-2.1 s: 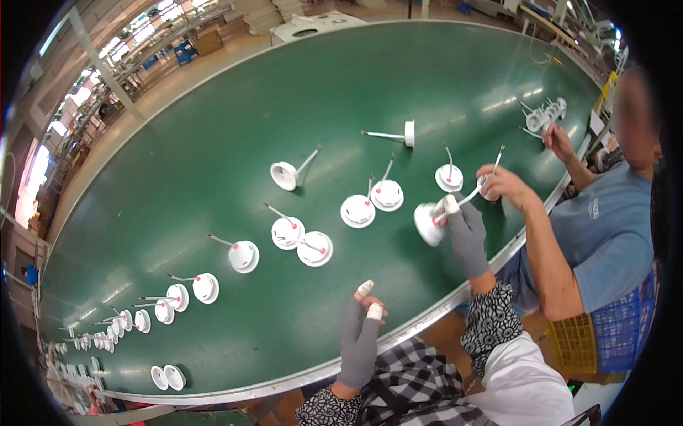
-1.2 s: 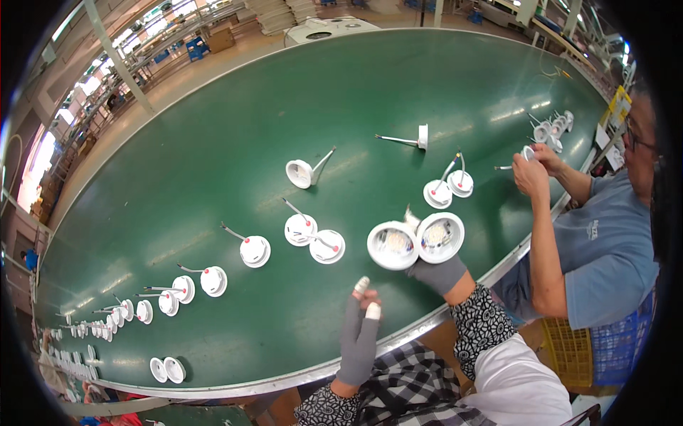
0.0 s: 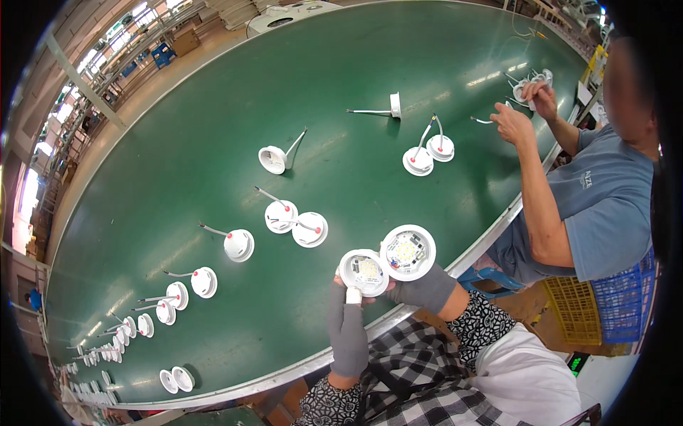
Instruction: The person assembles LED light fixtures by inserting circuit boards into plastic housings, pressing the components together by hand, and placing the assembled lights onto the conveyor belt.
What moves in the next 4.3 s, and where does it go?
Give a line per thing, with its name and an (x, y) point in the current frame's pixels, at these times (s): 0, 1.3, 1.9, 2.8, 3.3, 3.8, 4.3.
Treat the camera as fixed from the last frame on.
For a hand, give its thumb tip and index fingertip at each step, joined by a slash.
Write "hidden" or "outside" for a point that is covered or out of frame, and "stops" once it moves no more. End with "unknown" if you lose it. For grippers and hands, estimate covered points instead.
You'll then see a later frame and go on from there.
white round LED light with cable: (364, 273) (364, 235) (364, 247) stops
white round LED light with cable: (408, 252) (427, 258) (407, 301) (393, 328) (388, 328) (384, 329) (398, 306)
left hand: (353, 296)/(351, 269) (361, 269)/(353, 244) (420, 306)/(403, 266) (410, 354)/(384, 296) (410, 350)/(377, 297) (406, 352)/(378, 302) (395, 358)/(355, 298)
right hand: (377, 286)/(372, 264) (408, 275)/(403, 255) (406, 301)/(402, 283) (381, 330)/(385, 317) (377, 328)/(377, 314) (385, 327)/(378, 319) (409, 312)/(390, 289)

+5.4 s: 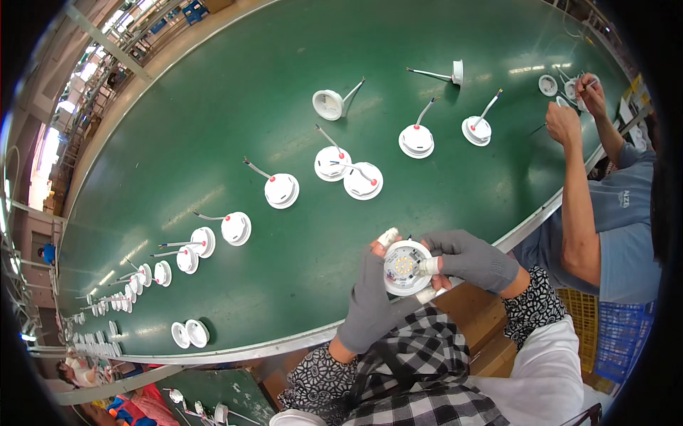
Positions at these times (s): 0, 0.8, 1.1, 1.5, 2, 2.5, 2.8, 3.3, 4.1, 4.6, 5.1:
white round LED light with cable: (407, 267) (404, 292) (405, 298) (405, 301) (404, 310) (393, 306) (398, 303) (386, 149) (378, 148) stops
white round LED light with cable: (328, 104) (328, 104) (328, 104) (328, 104) (328, 104) (328, 104) (328, 104) (328, 104) (328, 81) (313, 306) (329, 327)
left hand: (436, 290)/(401, 235) (429, 310)/(393, 263) (434, 318)/(396, 271) (428, 324)/(391, 271) (425, 330)/(398, 278) (416, 326)/(396, 281) (418, 328)/(379, 271) (379, 276)/(344, 248) (370, 277)/(346, 252) (346, 322)/(277, 283) (356, 338)/(304, 296)
right hand: (430, 265)/(419, 266) (405, 292)/(397, 273) (401, 293)/(393, 284) (400, 296)/(392, 290) (393, 308)/(392, 301) (393, 307)/(387, 298) (412, 305)/(392, 288) (398, 158)/(386, 149) (339, 71)/(339, 65) (336, 306)/(339, 289) (343, 324)/(347, 308)

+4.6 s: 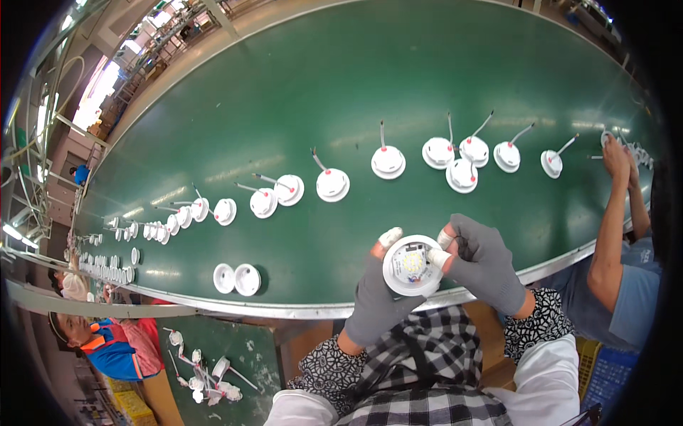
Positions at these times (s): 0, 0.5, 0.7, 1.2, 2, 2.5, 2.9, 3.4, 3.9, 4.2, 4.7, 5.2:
white round LED light with cable: (413, 265) (417, 290) (414, 290) (418, 297) (416, 296) (413, 303) (422, 300) (520, 212) (494, 178) stops
white round LED light with cable: (388, 162) (388, 162) (388, 162) (388, 162) (388, 162) (388, 162) (388, 162) (388, 162) (387, 164) (387, 252) (398, 279) (372, 282)
left hand: (432, 289)/(388, 235) (429, 310)/(399, 258) (429, 310)/(397, 261) (430, 313)/(404, 267) (427, 316)/(402, 272) (427, 322)/(398, 277) (433, 317)/(411, 273) (415, 287)/(383, 249) (388, 152)/(376, 140) (383, 233)/(408, 229) (406, 306)/(411, 293) (359, 275)/(360, 251)
right hand: (442, 265)/(446, 250) (440, 284)/(442, 272) (436, 287)/(439, 273) (419, 301)/(420, 284) (424, 308)/(417, 280) (430, 304)/(423, 288) (433, 298)/(423, 287) (525, 229)/(528, 213) (486, 230)/(489, 204) (427, 257)/(429, 229) (411, 271)/(410, 256) (398, 294)/(399, 271)

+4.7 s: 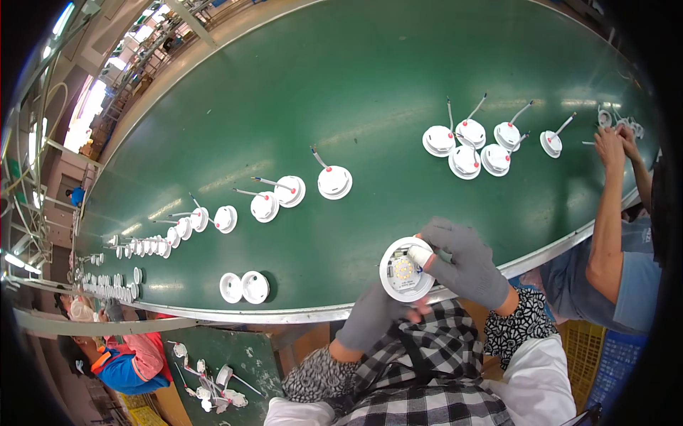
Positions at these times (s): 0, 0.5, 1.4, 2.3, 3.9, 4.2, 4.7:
white round LED light with cable: (408, 269) (381, 275) (389, 278) (390, 287) (374, 305) (370, 303) (365, 305)
left hand: (419, 296)/(422, 283) (368, 270)/(366, 244) (397, 295)/(375, 256) (409, 316)/(377, 264) (405, 335)/(366, 283) (401, 326)/(360, 279) (392, 324)/(351, 280)
right hand: (422, 261)/(419, 245) (410, 286)/(408, 261) (419, 261)/(398, 263) (414, 267)/(400, 271) (382, 302)/(376, 290) (384, 301)/(376, 284) (377, 297)/(369, 283)

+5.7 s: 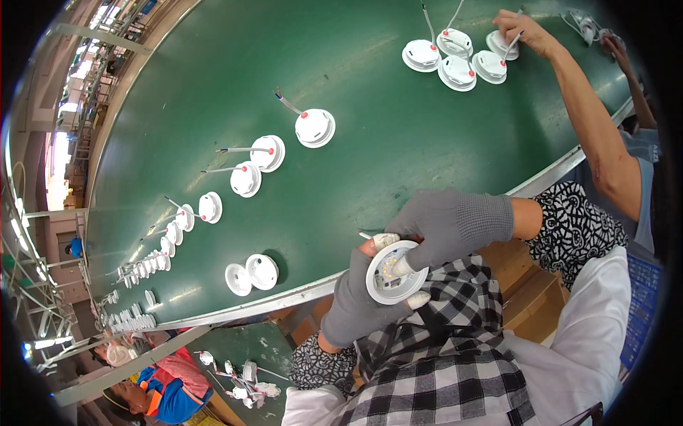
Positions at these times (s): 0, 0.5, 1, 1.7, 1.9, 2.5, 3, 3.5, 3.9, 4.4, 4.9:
white round LED light with cable: (397, 273) (389, 255) (358, 70) (352, 72) stops
white round LED light with cable: (315, 128) (315, 128) (315, 128) (369, 152) (369, 166) (365, 167) (349, 186) (339, 186) (329, 186) stops
white round LED light with cable: (267, 153) (267, 153) (267, 153) (315, 212) (331, 215) (337, 218) (322, 226) (306, 209) (293, 195) (269, 164) (269, 164)
white round LED light with cable: (245, 179) (245, 179) (245, 179) (273, 222) (299, 221) (313, 224) (300, 227) (301, 209) (288, 209) (302, 273) (307, 276)
left hand: (424, 302)/(381, 238) (415, 282)/(365, 224) (277, 176)/(232, 185) (262, 218)/(268, 198) (285, 215)/(301, 198) (293, 220)/(302, 207) (296, 222)/(290, 212) (262, 208)/(277, 200) (267, 209)/(281, 195) (245, 267)/(272, 228) (257, 274)/(294, 240)
right hand: (410, 263)/(405, 250) (410, 253)/(393, 245) (397, 80)/(377, 64) (346, 148)/(339, 147) (347, 160)/(342, 169) (350, 152)/(345, 163) (369, 171)/(349, 148) (317, 200)/(300, 167) (311, 215)/(308, 184) (323, 250)/(304, 232) (313, 280)/(313, 241)

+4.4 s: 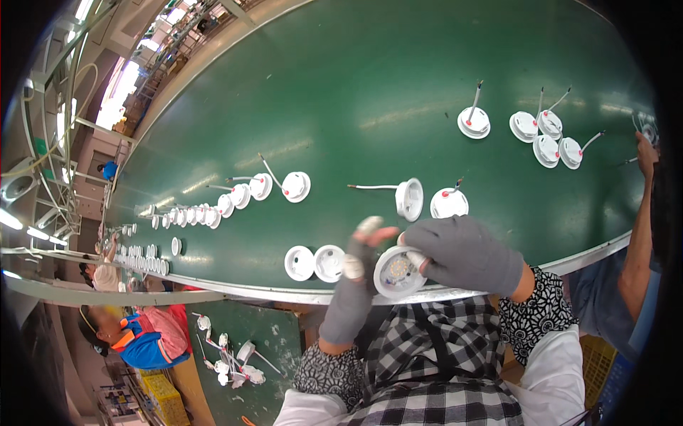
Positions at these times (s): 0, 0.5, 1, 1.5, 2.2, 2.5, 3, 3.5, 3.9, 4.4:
white round LED light with cable: (449, 204) (449, 204) (449, 204) (449, 204) (449, 204) (449, 204) (448, 205) (437, 235) (426, 257) (420, 263)
white round LED light with cable: (399, 273) (398, 277) (400, 281) (398, 282) (389, 278) (408, 279) (340, 134) (349, 138) stops
left hand: (347, 250)/(373, 226) (351, 261)/(389, 244) (359, 267)/(392, 252) (363, 266)/(388, 251) (350, 259)/(379, 244) (353, 277)/(365, 265) (335, 127)/(332, 132) (445, 288)/(409, 203) (444, 290)/(411, 226) (438, 297)/(405, 239)
right hand: (423, 258)/(414, 237) (402, 282)/(411, 249) (401, 274)/(406, 260) (396, 281)/(389, 255) (399, 281)/(396, 261) (410, 278)/(404, 260) (447, 194)/(457, 180) (431, 240)/(416, 227) (414, 257)/(402, 241) (411, 274)/(399, 253)

